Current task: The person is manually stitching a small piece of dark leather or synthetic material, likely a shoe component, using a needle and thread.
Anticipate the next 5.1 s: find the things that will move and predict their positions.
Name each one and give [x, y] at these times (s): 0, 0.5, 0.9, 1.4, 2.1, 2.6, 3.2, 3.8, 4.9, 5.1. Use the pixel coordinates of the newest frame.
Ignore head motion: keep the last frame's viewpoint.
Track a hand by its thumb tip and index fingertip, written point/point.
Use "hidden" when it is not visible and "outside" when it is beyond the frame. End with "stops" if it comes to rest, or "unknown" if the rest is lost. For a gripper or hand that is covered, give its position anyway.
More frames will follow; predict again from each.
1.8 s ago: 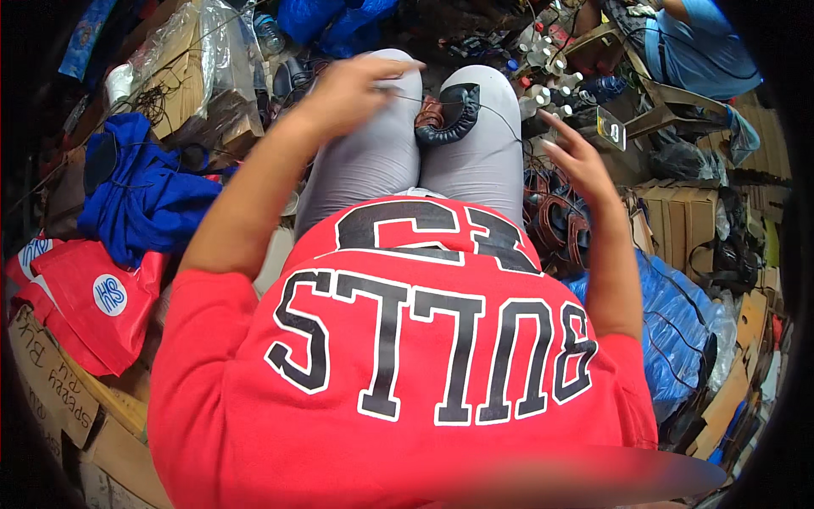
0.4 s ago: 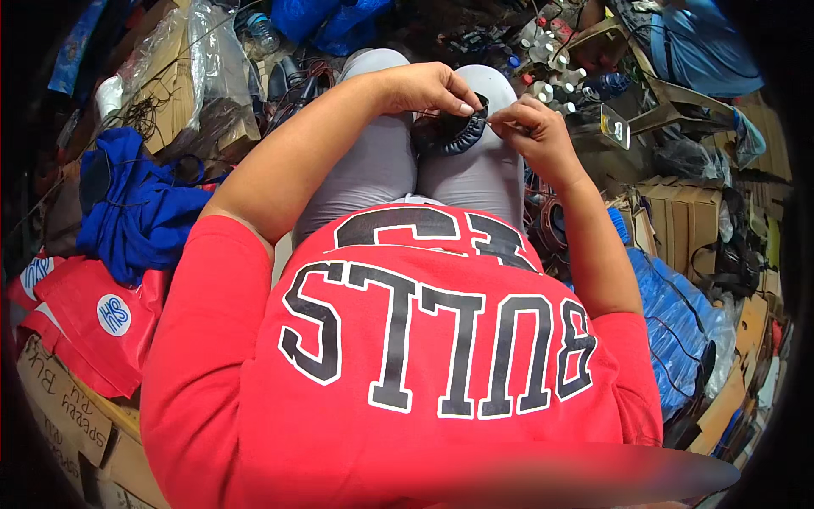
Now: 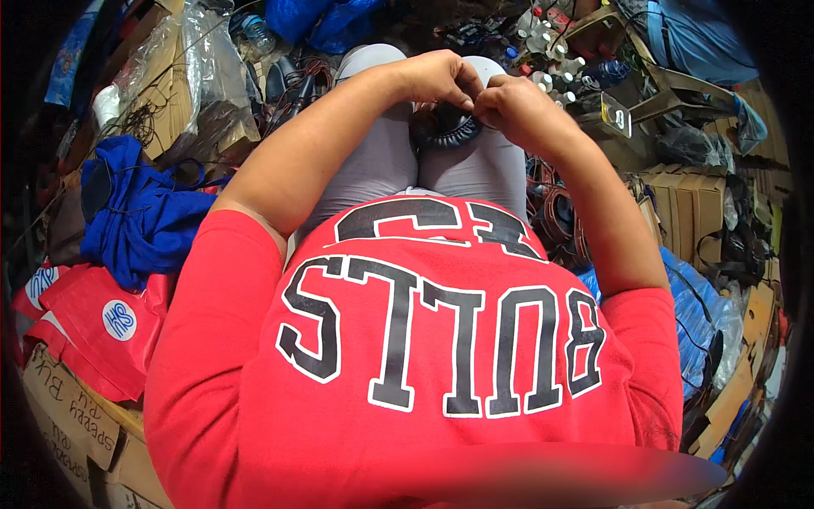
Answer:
black and brown leather shoe upper: [450, 125] [450, 115] [450, 115] [450, 115] [450, 115] [450, 115] [450, 115] [471, 131] [505, 129] [506, 133]
long dark thread: [481, 112] [496, 87] [492, 91] [486, 87] [498, 91] [488, 86] [501, 103] [515, 144] [382, 75] [382, 75]
left hand: [468, 112]/[478, 106] [382, 44]/[386, 48] [406, 22]/[436, 54] [412, 20]/[433, 61] [419, 20]/[437, 64] [423, 22]/[436, 59] [313, 76]/[314, 48] [450, 162]/[454, 141] [475, 161]/[495, 151] [477, 174]/[494, 158]
right hand: [492, 114]/[479, 112] [521, 84]/[516, 84] [551, 119]/[532, 106] [491, 109]/[490, 104] [522, 81]/[516, 82] [548, 60]/[520, 56] [562, 113]/[559, 94] [484, 128]/[500, 121] [537, 146]/[537, 153] [532, 153]/[532, 160]

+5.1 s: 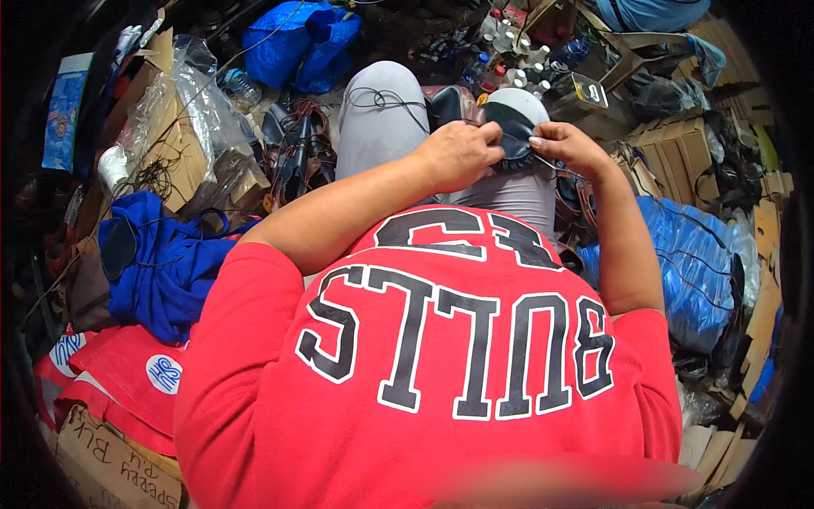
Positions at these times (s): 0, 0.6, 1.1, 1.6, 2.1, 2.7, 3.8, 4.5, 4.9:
black and brown leather shoe upper: [504, 130] [482, 120] [495, 136] [477, 134] [477, 136] [479, 141] [490, 150] stops
long dark thread: [382, 99] [517, 139] [529, 153] [520, 131] [528, 151] [526, 142] [543, 163] [542, 163] [539, 175]
metal sewing needle: [546, 162] [503, 107] [520, 140] [536, 149] [511, 126] [515, 128] [525, 145] [524, 147] [522, 154]
left hand: [486, 173]/[498, 155] [488, 108]/[491, 98] [475, 173]/[480, 154] [488, 121]/[489, 112] [499, 121]/[498, 120] [495, 129]/[505, 127] [513, 144]/[522, 140] stops
right hand: [529, 143]/[530, 149] [510, 115]/[518, 133] [522, 142]/[536, 151] [543, 156]/[559, 165] [531, 137]/[522, 128] [531, 133]/[523, 126] [539, 155]/[532, 147] [535, 155]/[526, 150] [533, 165]/[527, 155]

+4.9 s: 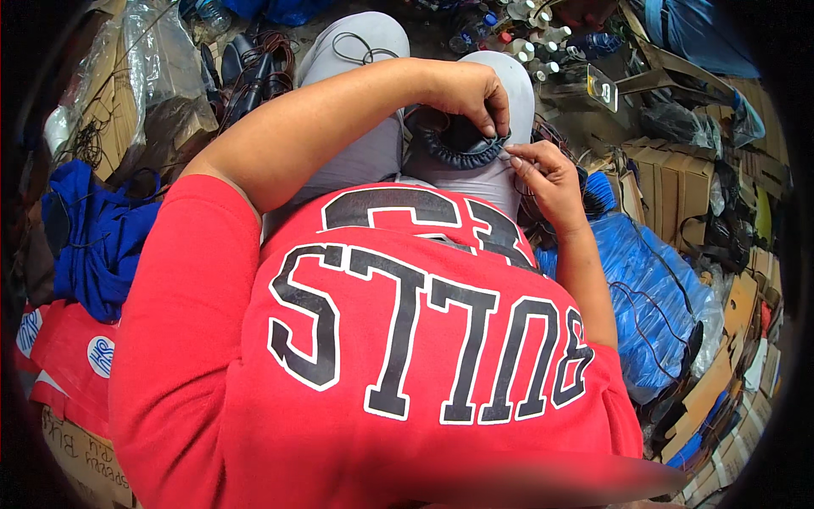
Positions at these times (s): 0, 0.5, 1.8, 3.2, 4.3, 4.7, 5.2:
long dark thread: [516, 181] [512, 183] [496, 160] [497, 165] [506, 149] [515, 146] [478, 151]
metal sewing needle: [504, 148] [496, 144] [480, 149] [469, 131] [475, 134] [482, 138] [480, 126]
left hand: [488, 137]/[502, 133] [462, 90]/[488, 89] [449, 139]/[468, 139] [448, 129]/[463, 120] [457, 130]/[459, 125] [467, 127]/[471, 124] [452, 127]/[456, 124]
right hand: [513, 164]/[509, 150] [508, 161]/[504, 147] [505, 172]/[495, 151] [501, 158]/[494, 136] [509, 177]/[511, 174] [533, 181]/[534, 174] [499, 146]/[497, 143]

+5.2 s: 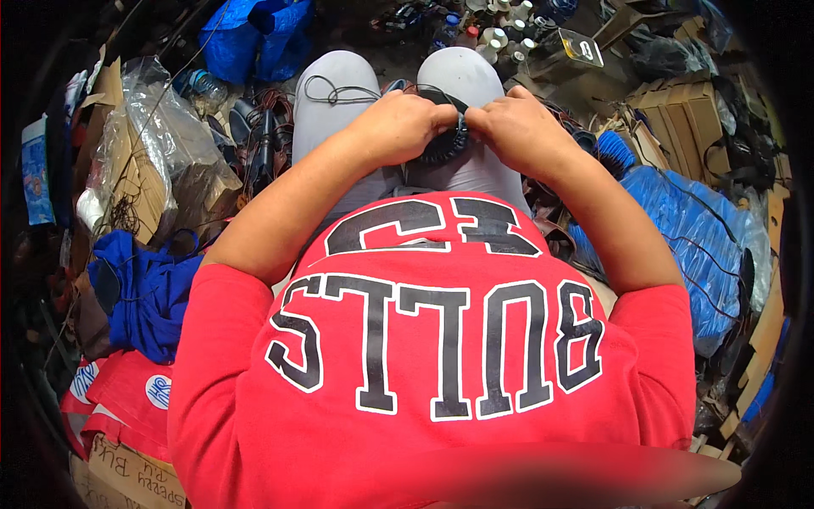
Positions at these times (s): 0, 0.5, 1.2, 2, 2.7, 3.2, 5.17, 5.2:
black and brown leather shoe upper: [444, 134] [428, 121] [428, 121] [428, 121] [429, 137] stops
long dark thread: [468, 143] [489, 121] [469, 121] [484, 129] [485, 148] [476, 151] [490, 148] [488, 149]
metal sewing needle: [462, 118] hidden hidden hidden [466, 130] [462, 138] hidden hidden
left hand: [437, 128]/[441, 124] [338, 98]/[337, 98] [84, 167]/[78, 163] [340, 86]/[343, 64] [456, 128]/[461, 123] [442, 140]/[461, 131] [460, 122]/[454, 107] [458, 123]/[452, 109]
right hand: [486, 132]/[483, 130] [563, 80]/[553, 78] [704, 198]/[706, 193] [530, 122]/[516, 112] [477, 141]/[473, 132] [486, 142]/[479, 139] [503, 144]/[517, 148] [511, 141]/[524, 147]

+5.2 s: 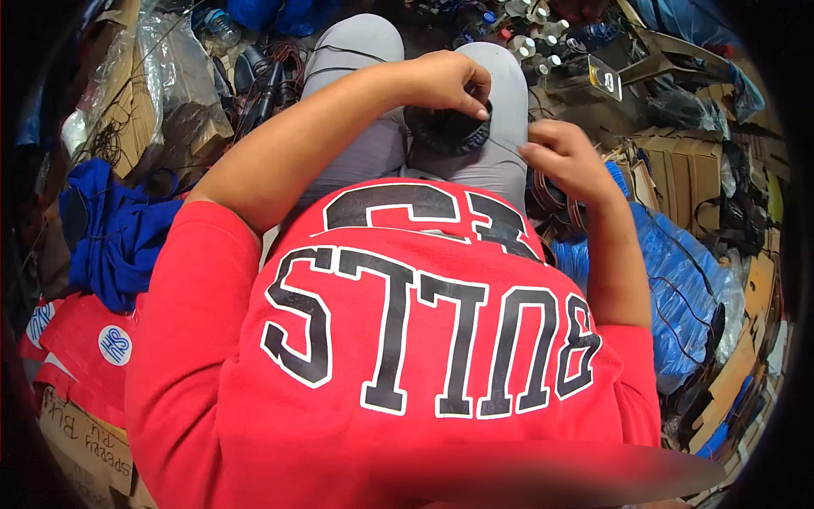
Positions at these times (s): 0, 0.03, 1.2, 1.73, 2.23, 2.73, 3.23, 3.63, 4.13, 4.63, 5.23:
black and brown leather shoe upper: [448, 126] [446, 126] [449, 128] [447, 128] [453, 120] [458, 121] [459, 122] [460, 119] [462, 125] [460, 120] [467, 124]
long dark thread: [506, 149] [505, 149] [507, 152] [495, 144] [477, 156] [495, 148] [496, 149] [495, 148] [498, 148] [497, 136] [512, 121]
metal sewing needle: hidden hidden [493, 125] [485, 129] [448, 124] [467, 125] [472, 127] [461, 126] [481, 125] [498, 126] hidden
left hand: [480, 116]/[476, 100] [478, 116]/[474, 101] [474, 122]/[484, 121] [468, 112]/[479, 109] [427, 118]/[442, 113] [439, 121]/[453, 117] [444, 122]/[457, 117] [443, 129]/[461, 120] [461, 129]/[465, 119] [442, 122]/[444, 116] [459, 122]/[460, 120]
right hand: [521, 148]/[532, 155] [531, 147]/[540, 156] [514, 137]/[503, 126] [491, 139]/[492, 129] [496, 153]/[488, 136] [516, 147]/[493, 132] [514, 146]/[491, 131] [504, 146]/[494, 125] [493, 134]/[490, 125] [501, 138]/[507, 136] [537, 110]/[541, 108]

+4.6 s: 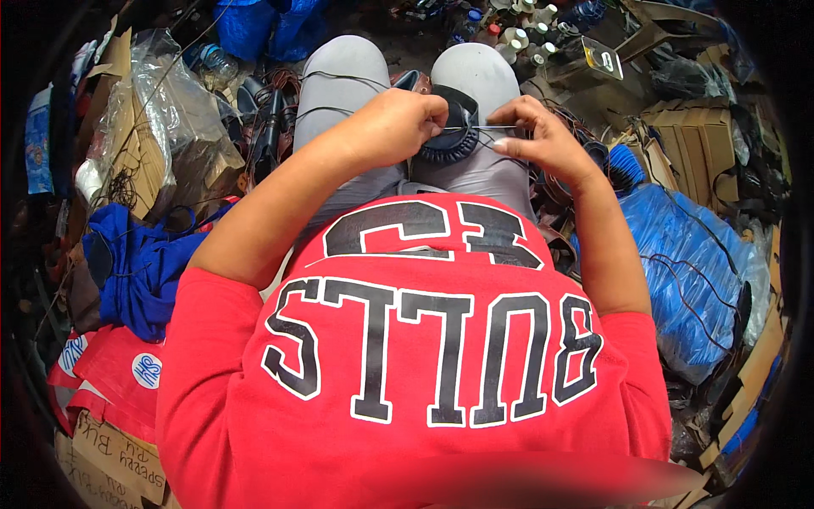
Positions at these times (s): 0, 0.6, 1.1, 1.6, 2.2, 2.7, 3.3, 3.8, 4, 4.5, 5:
black and brown leather shoe upper: [454, 126] [462, 129] [442, 124] [425, 123] [425, 123] [425, 123] [432, 134] [434, 137] [436, 138] [436, 135] [421, 129]
long dark thread: [491, 137] [506, 119] [454, 131] [478, 129] [478, 106] [496, 126] [503, 134] [496, 145] [494, 151] [483, 145] [489, 117]
metal sewing needle: [491, 127] hidden hidden hidden hidden hidden [473, 110] [475, 126] [474, 130] [463, 126] hidden
left hand: [434, 132]/[436, 126] [452, 129]/[453, 126] [387, 135]/[392, 130] [464, 172]/[454, 180] [135, 118]/[131, 109] [315, 123]/[307, 132] [458, 116]/[456, 107] [458, 124]/[465, 119] [457, 130]/[468, 123] [436, 118]/[436, 96] [370, 51]/[372, 79]
right hand: [496, 139]/[502, 136] [531, 104]/[535, 100] [506, 136]/[503, 133] [515, 69]/[481, 81] [693, 186]/[696, 168] [534, 131]/[537, 147] [491, 112]/[487, 104] [487, 133]/[482, 125] [492, 143]/[484, 134] [484, 131]/[477, 129] [554, 77]/[530, 79]

